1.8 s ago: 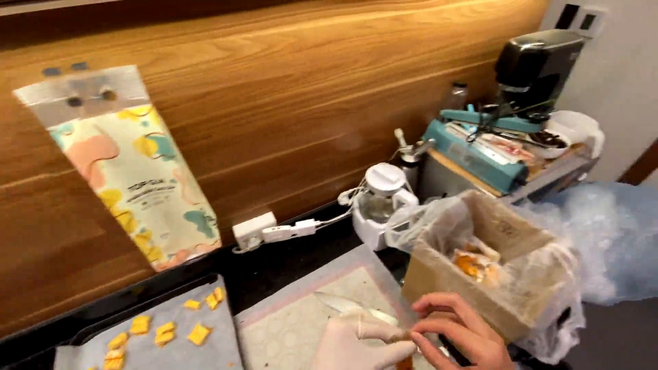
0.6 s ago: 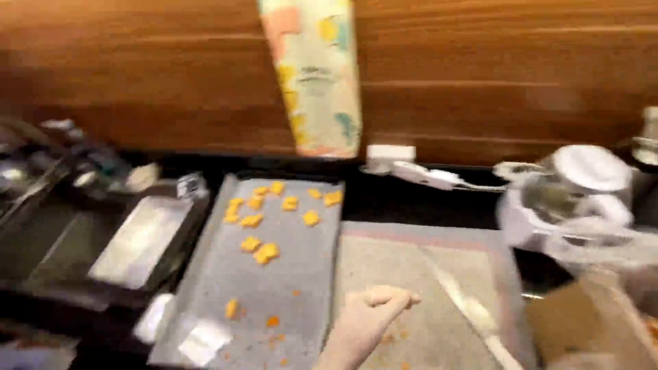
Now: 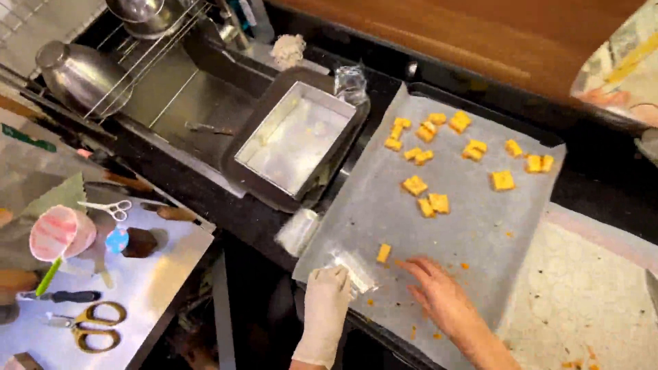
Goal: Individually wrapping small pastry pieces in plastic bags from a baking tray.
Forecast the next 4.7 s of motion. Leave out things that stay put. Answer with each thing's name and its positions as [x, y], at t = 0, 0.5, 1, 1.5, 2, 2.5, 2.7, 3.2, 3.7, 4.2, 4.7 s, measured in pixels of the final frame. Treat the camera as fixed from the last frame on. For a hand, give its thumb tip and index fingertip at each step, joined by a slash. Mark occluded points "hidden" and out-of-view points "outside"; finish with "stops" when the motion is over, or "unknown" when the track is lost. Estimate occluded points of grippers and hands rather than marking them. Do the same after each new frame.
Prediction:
stack of clear plastic bags: [353, 273] [345, 276] [336, 271] [342, 277] [349, 274] stops
small clear plastic bag: hidden hidden [363, 286] [347, 331] [397, 331] [427, 318] [431, 317] [443, 309] [412, 313] [384, 308] [371, 308]
left hand: [344, 276]/[342, 291] [323, 276]/[324, 280] [360, 284]/[348, 298] [340, 311]/[342, 304] [405, 306]/[396, 305] [437, 298]/[428, 303] [439, 300]/[432, 304] [440, 314]/[435, 311] [423, 324]/[420, 307] [385, 309]/[385, 314] [368, 304]/[367, 296]
right hand: [414, 286]/[402, 268] [376, 272]/[376, 272] [372, 287]/[369, 285] [350, 269]/[352, 256] [426, 290]/[411, 279] [450, 309]/[443, 296] [447, 311]/[439, 293] [435, 331]/[440, 329] [412, 339]/[406, 340] [387, 323]/[380, 328] [384, 257]/[385, 240]

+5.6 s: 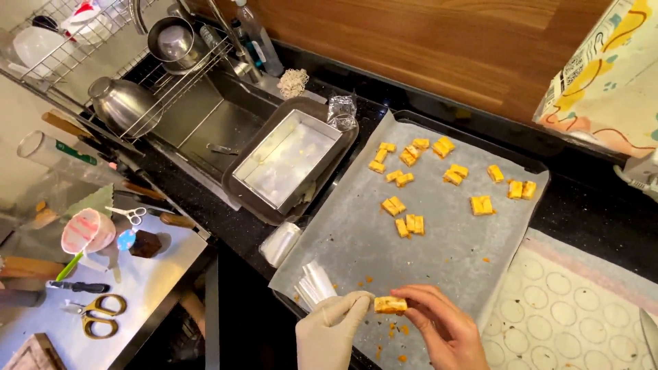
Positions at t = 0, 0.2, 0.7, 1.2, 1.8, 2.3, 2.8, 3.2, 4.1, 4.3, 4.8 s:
small clear plastic bag: [369, 309] [373, 313] [382, 317] [398, 289] [387, 299] [396, 294] [400, 262] [407, 275] hidden hidden hidden
small yellow pastry piece: [390, 304] [392, 312] [385, 318] [400, 287] [380, 302] [389, 294] [381, 263] [407, 278] hidden hidden hidden
left hand: [367, 304]/[373, 299] [369, 306]/[378, 313] [373, 311]/[376, 317] [380, 297]/[375, 268] [399, 306]/[396, 283] [391, 307]/[381, 281] [396, 271]/[391, 256] [420, 287]/[414, 246] outside outside [388, 327]/[400, 330]
right hand: [409, 309]/[392, 295] [412, 314]/[392, 306] [402, 316]/[383, 304] [410, 287]/[413, 277] [406, 291]/[394, 308] [425, 282]/[403, 299] [422, 284]/[425, 266] [440, 281]/[461, 261] unknown

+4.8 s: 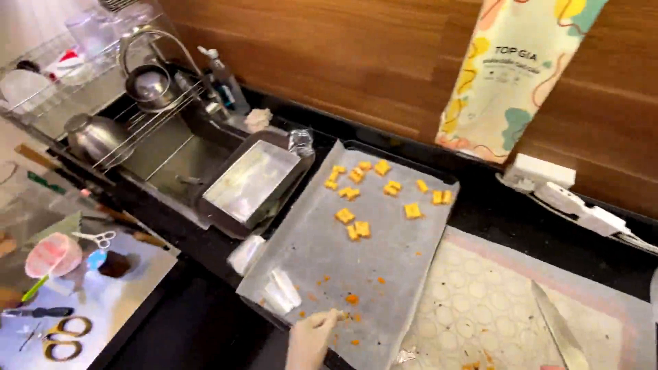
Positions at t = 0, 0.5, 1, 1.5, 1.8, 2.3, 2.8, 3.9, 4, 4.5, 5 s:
stack of clear plastic bags: [280, 292] [280, 292] [280, 292] [264, 285] [254, 284] [238, 258] stops
small clear plastic bag: hidden hidden hidden hidden [269, 278] [271, 276] [291, 275] [320, 281] [321, 279] [323, 285] [316, 280]
left hand: [334, 313]/[345, 317] [280, 285]/[266, 274] [265, 278]/[270, 282] [253, 273]/[255, 266] [260, 277]/[259, 271] [276, 275]/[281, 275] [306, 274]/[299, 279] [329, 288]/[336, 277] [326, 286]/[334, 275] [322, 289]/[326, 288] [320, 272]/[327, 277]

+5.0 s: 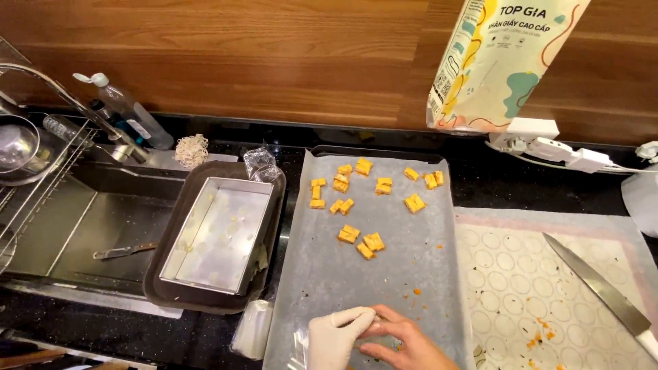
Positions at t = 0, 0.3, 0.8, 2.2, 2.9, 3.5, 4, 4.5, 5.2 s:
small clear plastic bag: [371, 326] [331, 312] [325, 308] [356, 308] [377, 307] [382, 321] [390, 320] [388, 309] [402, 314]
small yellow pastry piece: [365, 250] [365, 250] [361, 251] [434, 274] [401, 301] [400, 314] [407, 317] [404, 304] [414, 310]
square yellow-orange pastry piece: [374, 242] [374, 242] [365, 245] [430, 283] hidden hidden hidden hidden hidden
left hand: [371, 314]/[379, 315] [323, 307]/[326, 305] [320, 301]/[326, 297] [349, 296]/[357, 292] [372, 300]/[382, 303] [377, 320]/[387, 322] [387, 318]/[392, 333] [389, 298]/[394, 304] [395, 312]/[397, 326]
right hand: [359, 347]/[352, 342] [361, 272]/[358, 248] [374, 270]/[365, 266] [441, 272]/[436, 268] [400, 303]/[396, 297] [394, 317]/[397, 306] [398, 324]/[403, 310] [406, 314]/[414, 294] [413, 321]/[420, 305]

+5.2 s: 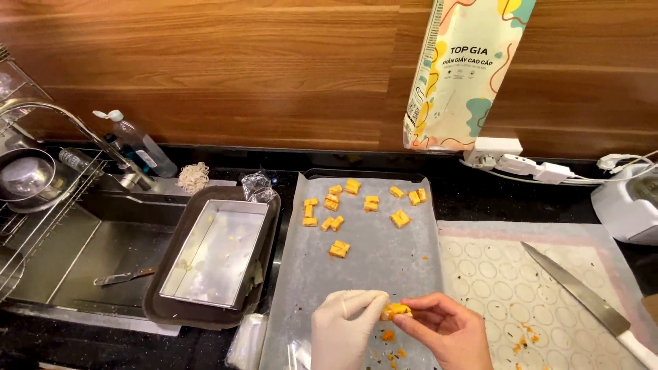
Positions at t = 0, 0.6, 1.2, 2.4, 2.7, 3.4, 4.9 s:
small clear plastic bag: [385, 311] [382, 301] [367, 308] [379, 305] [382, 301] [385, 311] [388, 310]
small yellow pastry piece: [397, 310] [411, 296] [408, 303] [388, 300] [393, 296] [385, 312] [399, 313]
left hand: [378, 311]/[379, 322] [390, 314]/[377, 282] [385, 316]/[372, 299] [400, 306]/[387, 292] [401, 307]/[388, 288] [415, 308]/[401, 291] [398, 322]/[394, 289]
right hand: [397, 322]/[403, 307] [418, 297]/[415, 295] [416, 303]/[412, 296] [408, 296]/[393, 293] [405, 294]/[401, 282] [408, 296]/[401, 316] [423, 307]/[427, 279]

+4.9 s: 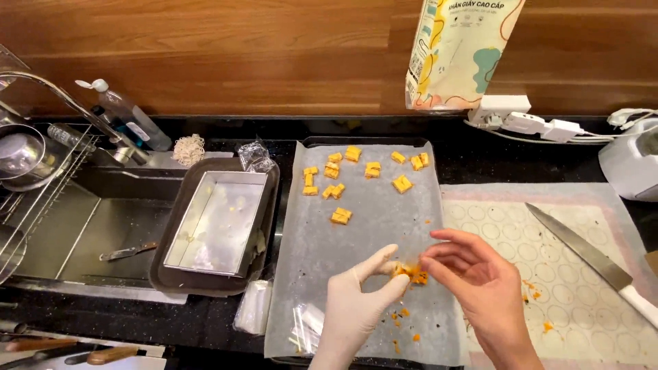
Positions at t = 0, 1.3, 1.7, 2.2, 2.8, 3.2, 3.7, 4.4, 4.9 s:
small clear plastic bag: hidden hidden hidden hidden [332, 289] [287, 314] [330, 306] [380, 309] [427, 299]
left hand: [401, 278]/[397, 248] [306, 276]/[306, 289] [307, 313]/[288, 329] [288, 323]/[294, 339] [322, 296]/[328, 305] [286, 307]/[287, 301] [333, 303]/[327, 297] [384, 312]/[380, 320] [420, 298]/[409, 309]
right hand: [426, 264]/[430, 237] [550, 247]/[542, 252] [335, 329]/[343, 341] [376, 321]/[377, 335] [336, 305]/[335, 301] [322, 321]/[322, 308] [344, 311]/[330, 291] [380, 327]/[375, 317] [437, 266]/[390, 301]

